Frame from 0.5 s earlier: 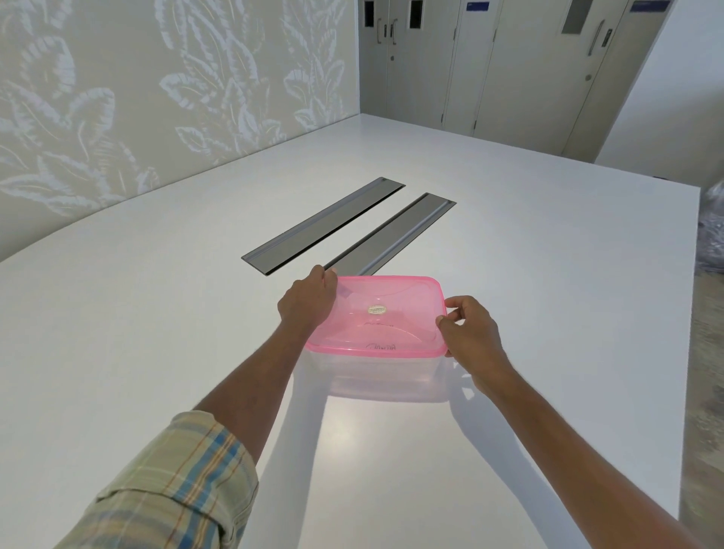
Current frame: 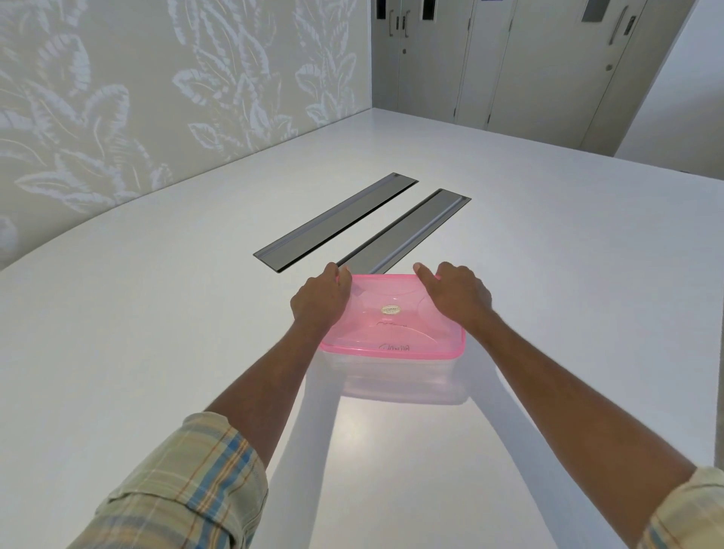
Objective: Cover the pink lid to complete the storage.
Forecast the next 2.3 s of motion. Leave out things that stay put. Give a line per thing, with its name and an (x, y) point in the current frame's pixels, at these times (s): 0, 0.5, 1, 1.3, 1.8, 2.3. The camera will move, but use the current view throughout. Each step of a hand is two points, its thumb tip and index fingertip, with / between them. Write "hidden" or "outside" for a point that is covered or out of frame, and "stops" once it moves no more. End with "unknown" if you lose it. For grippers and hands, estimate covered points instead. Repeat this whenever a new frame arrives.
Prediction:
left hand: (341, 268)/(335, 285) (336, 268)/(333, 289) (335, 266)/(333, 295) (335, 266)/(332, 297) (357, 290)/(349, 278) (362, 294)/(348, 276)
right hand: (422, 265)/(438, 287) (440, 265)/(440, 283) (440, 268)/(441, 282) (437, 266)/(441, 285) (398, 296)/(418, 290) (396, 302)/(419, 283)

